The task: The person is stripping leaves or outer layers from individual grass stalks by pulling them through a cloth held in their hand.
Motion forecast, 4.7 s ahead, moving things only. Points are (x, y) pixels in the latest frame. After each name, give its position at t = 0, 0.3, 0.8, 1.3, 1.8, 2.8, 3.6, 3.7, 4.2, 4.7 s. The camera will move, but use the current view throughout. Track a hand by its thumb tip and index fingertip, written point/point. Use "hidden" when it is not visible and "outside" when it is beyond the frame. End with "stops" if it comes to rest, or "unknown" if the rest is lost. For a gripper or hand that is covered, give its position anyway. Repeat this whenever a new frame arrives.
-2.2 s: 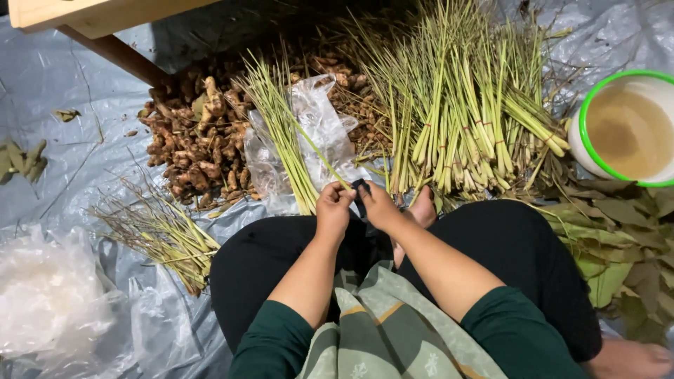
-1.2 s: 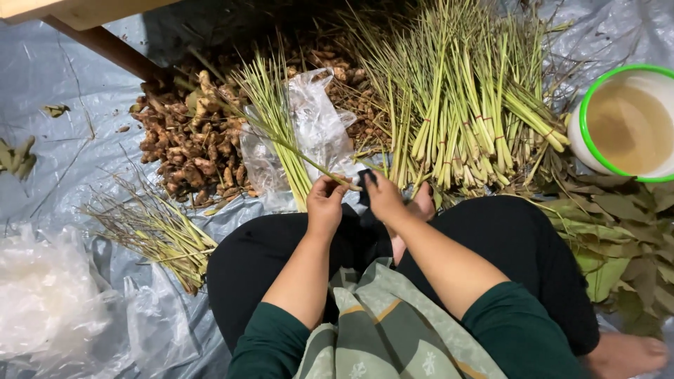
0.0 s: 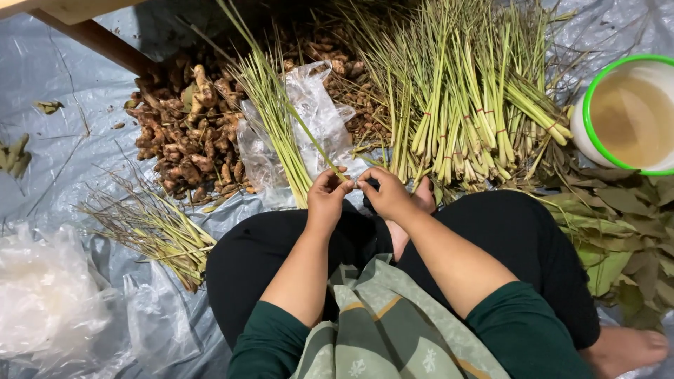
black cloth: (371, 193) (376, 190) (397, 166) (360, 188) (375, 162) (398, 156) (399, 153) (381, 161) (380, 167) (407, 148)
lemongrass stalk: (295, 114) (283, 144) (262, 153) (301, 139) (341, 112) (400, 172) (404, 172) (389, 179) (386, 182) (405, 179)
left hand: (353, 182)/(344, 170) (348, 182)/(343, 166) (348, 181)/(340, 161) (350, 184)/(348, 168) (357, 184)/(361, 175) (382, 211)/(380, 207) (389, 234)/(384, 225) (387, 223)/(385, 213) (385, 220)/(381, 212) (388, 231)/(385, 223)
right hand: (358, 183)/(356, 181) (367, 176)/(368, 176) (406, 155)/(419, 144) (358, 180)/(354, 186) (391, 171)/(391, 154) (420, 140)/(416, 142) (423, 144)/(413, 141) (408, 153)/(400, 148) (389, 152)/(384, 154) (429, 131)/(423, 135)

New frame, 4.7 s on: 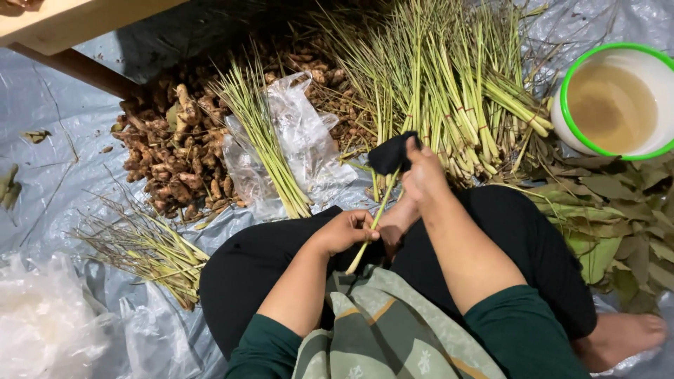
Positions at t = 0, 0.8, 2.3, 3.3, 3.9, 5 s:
black cloth: (392, 154) (463, 120) (394, 146) (477, 115) (338, 202) (342, 215)
lemongrass stalk: (392, 184) (371, 184) (390, 189) (398, 195) (361, 188) (271, 190)
left hand: (379, 236)/(376, 229) (368, 226)/(368, 218) (371, 226)/(378, 217) (371, 234)/(376, 226) (370, 212)/(365, 210) (270, 187)/(273, 177)
right hand: (411, 136)/(406, 140) (494, 120)/(472, 116) (416, 134)/(418, 136) (503, 117)/(491, 117) (355, 184)/(352, 184) (340, 216)/(343, 209)

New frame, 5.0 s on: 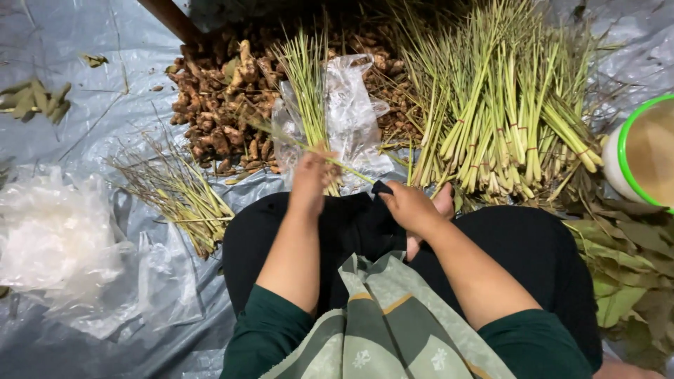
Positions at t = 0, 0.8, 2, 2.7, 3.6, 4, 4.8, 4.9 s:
black cloth: (382, 197) (432, 190) (421, 207) (467, 174) (454, 184) (412, 186) (377, 177) (375, 175)
lemongrass stalk: (321, 156) (316, 120) hidden hidden hidden hidden hidden hidden
lemongrass stalk: hidden hidden hidden hidden (492, 97) (365, 94) (379, 107) (395, 99)
left hand: (324, 152)/(327, 144) (333, 152)/(320, 142) (374, 175)/(374, 171) (397, 196)/(400, 190) (404, 188)/(411, 187) (391, 193)/(394, 183) (383, 194)/(383, 190) (384, 194)/(383, 187)
right hand: (381, 197)/(384, 192) (432, 183)/(429, 186) (418, 195)/(419, 202) (472, 147)/(474, 147) (469, 150)/(462, 150) (410, 170)/(422, 143) (379, 180)/(383, 161) (379, 179)/(377, 169)

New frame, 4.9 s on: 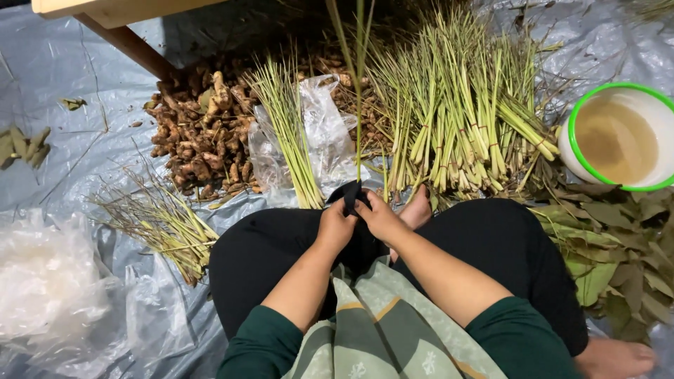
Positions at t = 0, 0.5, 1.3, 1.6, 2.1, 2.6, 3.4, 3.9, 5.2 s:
black cloth: (349, 196) (358, 192) (432, 151) (351, 205) (362, 207) (354, 207) (359, 197) (382, 187) (424, 165)
lemongrass stalk: (359, 121) (396, 116) (319, 135) (247, 190) (237, 187) (255, 169) (390, 117) (400, 165) (421, 182)
left hand: (360, 214)/(359, 206) (369, 218)/(368, 214) (351, 206)/(349, 197) (343, 197)/(338, 195) (352, 200)/(346, 196) (350, 198)/(345, 193) (365, 213)/(363, 206) (375, 217)/(376, 210) (385, 253)/(381, 241)
right hand: (352, 200)/(350, 190) (376, 186)/(369, 186) (461, 145)/(450, 141) (358, 198)/(358, 189) (360, 190)/(364, 198) (360, 198)/(362, 190) (367, 194)/(363, 191) (399, 164)/(394, 175) (441, 147)/(431, 158)

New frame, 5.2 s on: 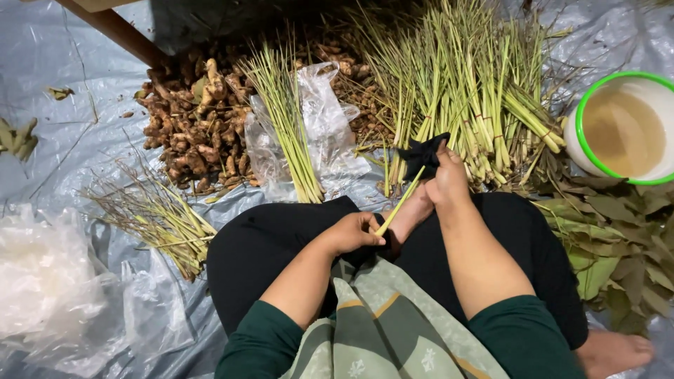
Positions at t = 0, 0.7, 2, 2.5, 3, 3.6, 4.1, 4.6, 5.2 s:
black cloth: (423, 156) (367, 190) (449, 147) (486, 141) (393, 168) (385, 174) (407, 168) (418, 166) (473, 147)
lemongrass stalk: (420, 174) (374, 190) (418, 191) (367, 179) (375, 179) (384, 193) (394, 192) (401, 192) (418, 199)
left hand: (384, 245)/(380, 233) (369, 215)/(367, 212) (387, 238)/(383, 226) (364, 216)/(358, 210) (370, 214)/(366, 209) (375, 219)/(375, 216) (376, 223)/(377, 220) (377, 225)/(379, 223) (379, 238)/(381, 235)
right hand: (441, 138)/(430, 149) (368, 181)/(375, 181) (474, 131)/(467, 142) (518, 135)/(501, 140) (419, 153)/(399, 160) (400, 162)/(397, 154) (418, 151)/(422, 156) (432, 147)/(437, 156) (515, 128)/(497, 135)

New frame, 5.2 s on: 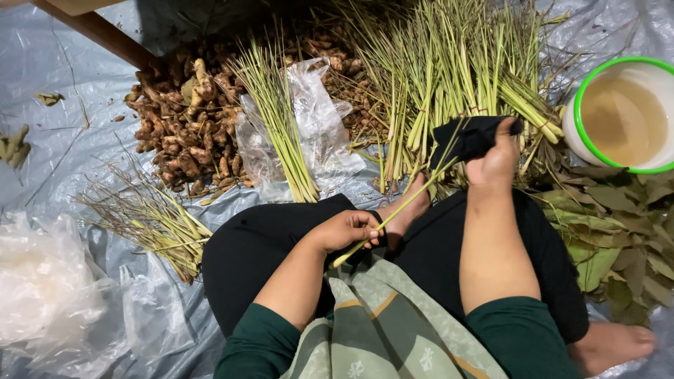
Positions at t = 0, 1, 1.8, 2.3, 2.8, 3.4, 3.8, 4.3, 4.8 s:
black cloth: (471, 139) (390, 165) (430, 147) (461, 136) (508, 129) (475, 143) (474, 144) (471, 146) (537, 148)
lemongrass stalk: (416, 194) (384, 184) (408, 180) (413, 189) (358, 194) (277, 133) hidden hidden hidden
left hand: (378, 234)/(380, 231) (376, 225)/(368, 216) (378, 234)/(372, 224) (378, 236)/(374, 227) (353, 214)/(349, 209) (290, 161)/(280, 155) (298, 161)/(275, 149) (303, 169)/(274, 148) (309, 157)/(284, 142)
right hand: (514, 118)/(496, 125) (397, 158)/(405, 154) (449, 131)/(452, 137) (487, 119)/(487, 123) (553, 126)/(536, 129) (506, 128)/(495, 136) (503, 130)/(491, 134) (501, 131)/(489, 134) (589, 138)/(580, 132)

